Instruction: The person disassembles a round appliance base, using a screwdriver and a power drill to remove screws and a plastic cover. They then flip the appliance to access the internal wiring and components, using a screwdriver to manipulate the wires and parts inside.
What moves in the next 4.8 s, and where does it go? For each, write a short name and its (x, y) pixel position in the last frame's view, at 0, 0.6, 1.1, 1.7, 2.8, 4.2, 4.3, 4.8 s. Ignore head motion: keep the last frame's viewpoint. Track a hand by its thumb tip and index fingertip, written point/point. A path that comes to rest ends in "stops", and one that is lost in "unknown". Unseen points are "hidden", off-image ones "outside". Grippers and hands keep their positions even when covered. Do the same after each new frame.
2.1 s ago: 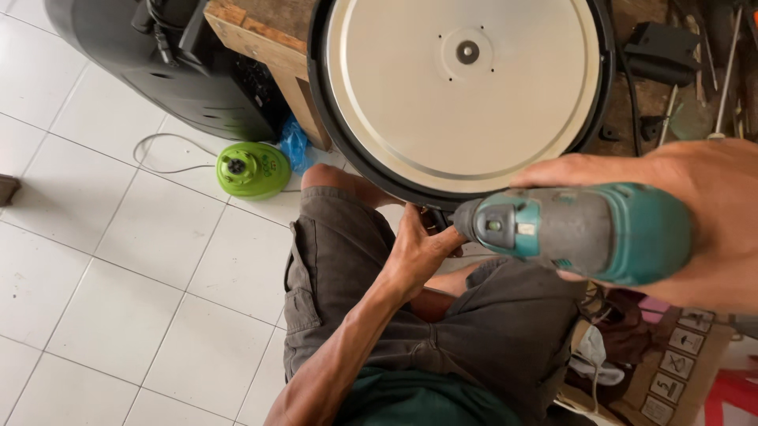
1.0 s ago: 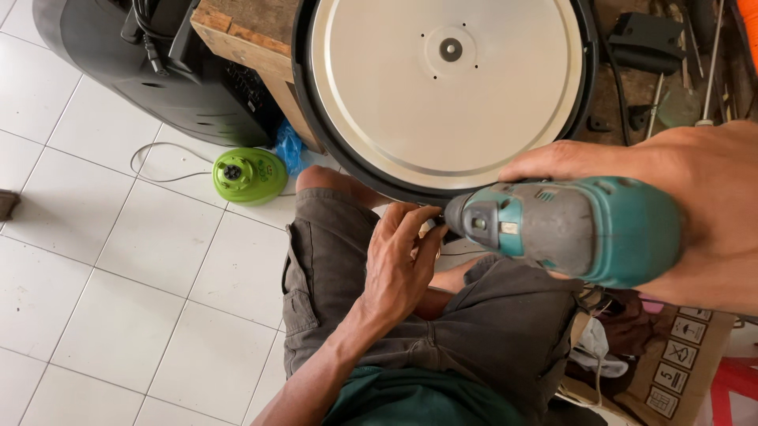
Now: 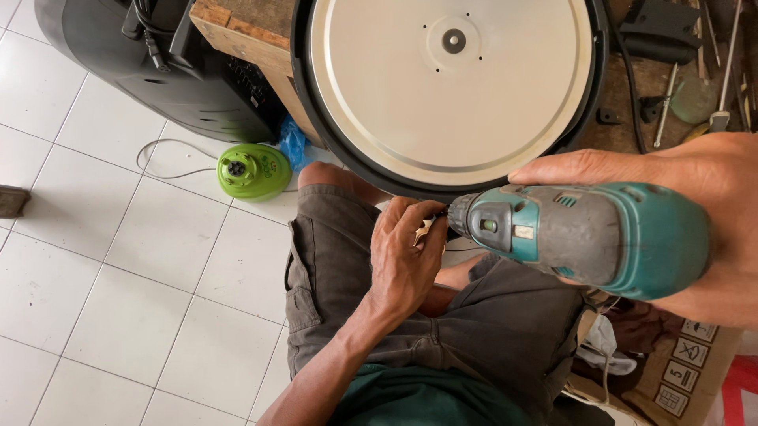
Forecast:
teal cordless drill: (583, 234) (580, 236) (632, 257) (624, 320) (504, 293) (601, 293) (606, 309) outside
black rectangular plastic cover: hidden hidden (460, 226) (511, 206) stops
left hand: (442, 218)/(443, 209) (441, 218)/(445, 207) (450, 214)/(448, 212) (554, 169)/(560, 156) outside outside outside (525, 251)/(522, 236)
right hand: (571, 279)/(528, 165) (588, 281)/(520, 171) (590, 220)/(606, 260) (622, 327)/(601, 305) (511, 302)/(503, 297) (591, 296)/(578, 290) (592, 313)/(566, 313) (700, 320)/(729, 265)

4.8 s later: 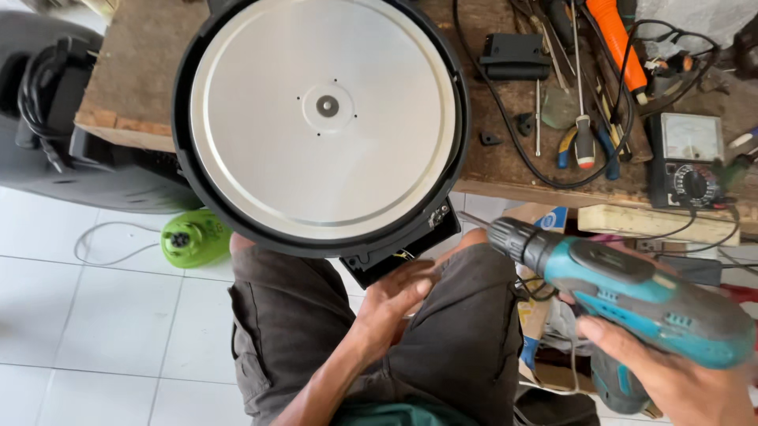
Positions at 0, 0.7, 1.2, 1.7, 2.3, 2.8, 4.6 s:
teal cordless drill: (634, 296) (610, 279) (580, 199) (585, 190) (579, 183) (577, 176) (625, 370)
round metal cooker lid with black rim: (323, 114) (314, 114) (317, 112) (317, 116) (317, 116) (321, 113) (488, 59)
black rectangular plastic cover: (406, 251) (396, 253) (399, 252) (428, 238) stops
left hand: (427, 285)/(433, 265) (420, 246)/(423, 232) (422, 247)/(425, 231) (423, 252)/(448, 255) (452, 287)/(457, 278) (441, 211)/(438, 210) (729, 48)/outside
right hand: (581, 320)/(594, 263) (607, 349)/(555, 298) (537, 255)/(535, 199) (539, 248)/(527, 197) (523, 243)/(504, 197) (524, 240)/(500, 200) (599, 363)/(606, 362)

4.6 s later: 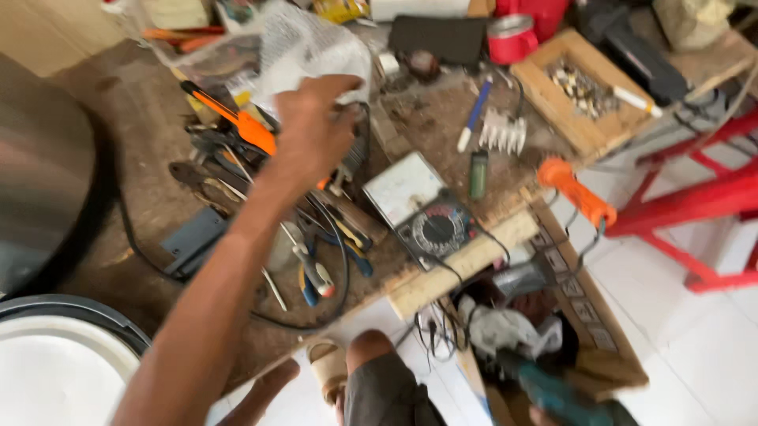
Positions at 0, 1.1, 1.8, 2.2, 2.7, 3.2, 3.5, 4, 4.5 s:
round metal cooker lid with black rim: (47, 385) outside outside outside outside outside outside outside outside
left hand: (348, 110)/(361, 84) outside outside outside outside outside outside outside outside
right hand: (527, 407)/(540, 390) (475, 336)/(475, 325) outside outside outside (283, 267)/(281, 241) (277, 278)/(271, 252) (272, 259)/(270, 241) (275, 193)/(277, 180)

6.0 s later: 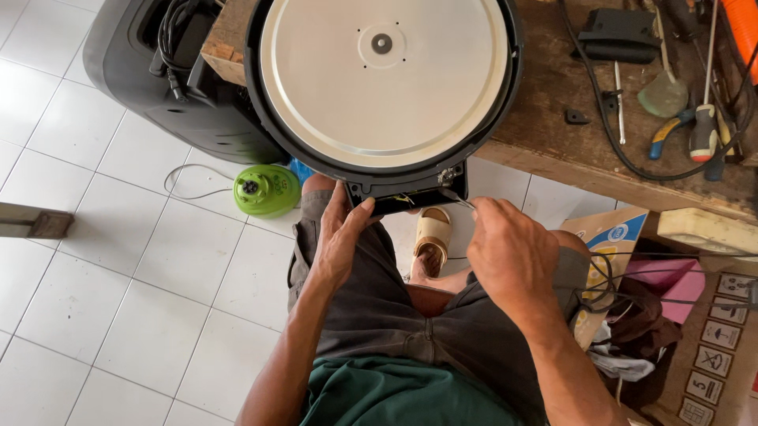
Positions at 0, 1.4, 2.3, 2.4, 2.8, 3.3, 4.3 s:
black rectangular plastic cover: (411, 199) (411, 203) (407, 207) (404, 206) (402, 206) (407, 217) (544, 205)
thin dark metal prying tool: (459, 199) (467, 194) (462, 201) (455, 191) (459, 197) (463, 222) (617, 245)
left hand: (372, 198)/(357, 167) (367, 211)/(345, 176) (355, 207)/(341, 161) (354, 205)/(341, 164) (354, 203)/(342, 163) (361, 225)/(358, 191) (399, 231)/(400, 207)
right hand: (482, 211)/(475, 206) (458, 206)/(460, 186) (459, 207)/(464, 181) (463, 209)/(465, 186) (461, 204)/(467, 175) (456, 222)/(459, 211) (578, 241)/(589, 247)

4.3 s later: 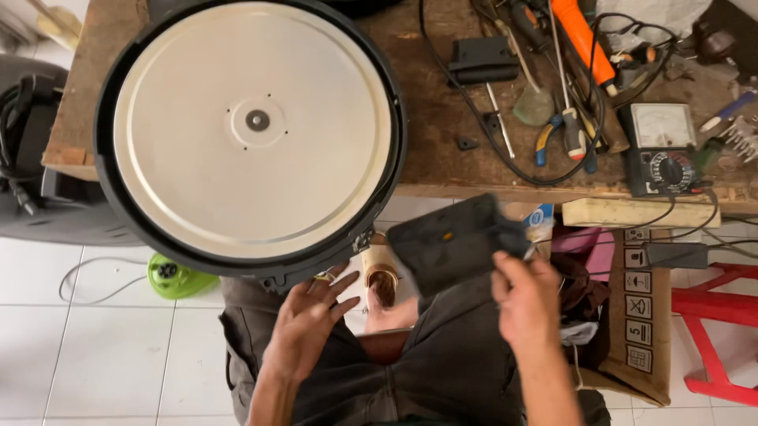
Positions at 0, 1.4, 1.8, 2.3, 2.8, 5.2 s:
round metal cooker lid with black rim: (252, 130) (249, 122) (202, 97) (192, 82) (221, 10) outside
black rectangular plastic cover: (454, 244) (512, 8) stops
thin dark metal prying tool: (529, 252) (425, 181) (435, 160) (430, 154) (506, 100) outside
left hand: (323, 308)/(317, 282) (232, 262)/(240, 251) (160, 206)/(180, 200) (194, 176)/(199, 162) (256, 81)/(230, 91) outside
right hand: (497, 256)/(508, 260) (405, 199)/(414, 169) (400, 170)/(413, 127) (382, 178)/(408, 109) (455, 114)/(482, 48) outside

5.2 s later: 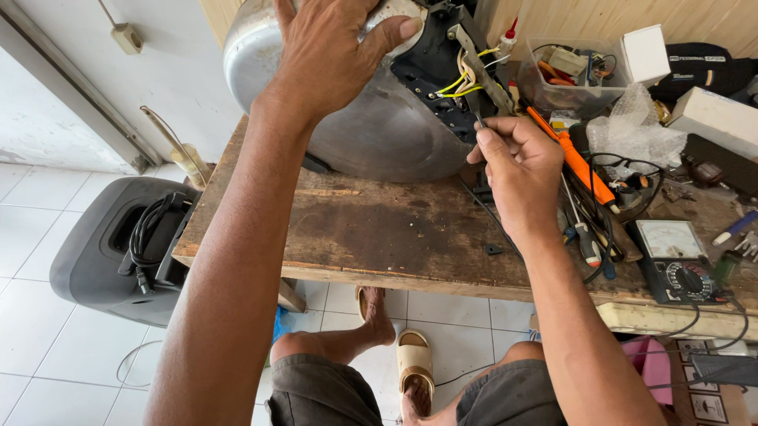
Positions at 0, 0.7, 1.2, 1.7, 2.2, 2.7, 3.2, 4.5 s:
thin dark metal prying tool: (478, 116) (468, 125) (479, 153) (488, 105) (499, 98) (471, 134) (470, 162) (453, 150)
left hand: (411, 21)/(385, 6) (418, 26)/outside (416, 35)/outside (414, 34)/outside (411, 31)/outside (414, 42)/(395, 5) (413, 49)/(393, 11) (410, 41)/(393, 7)
right hand: (480, 131)/(476, 129) (458, 129)/(478, 87) (452, 136)/(464, 103) (463, 92)/(467, 100) (466, 107)/(474, 115) (457, 115)/(461, 117) (453, 134)/(458, 143) (455, 124)/(460, 128)

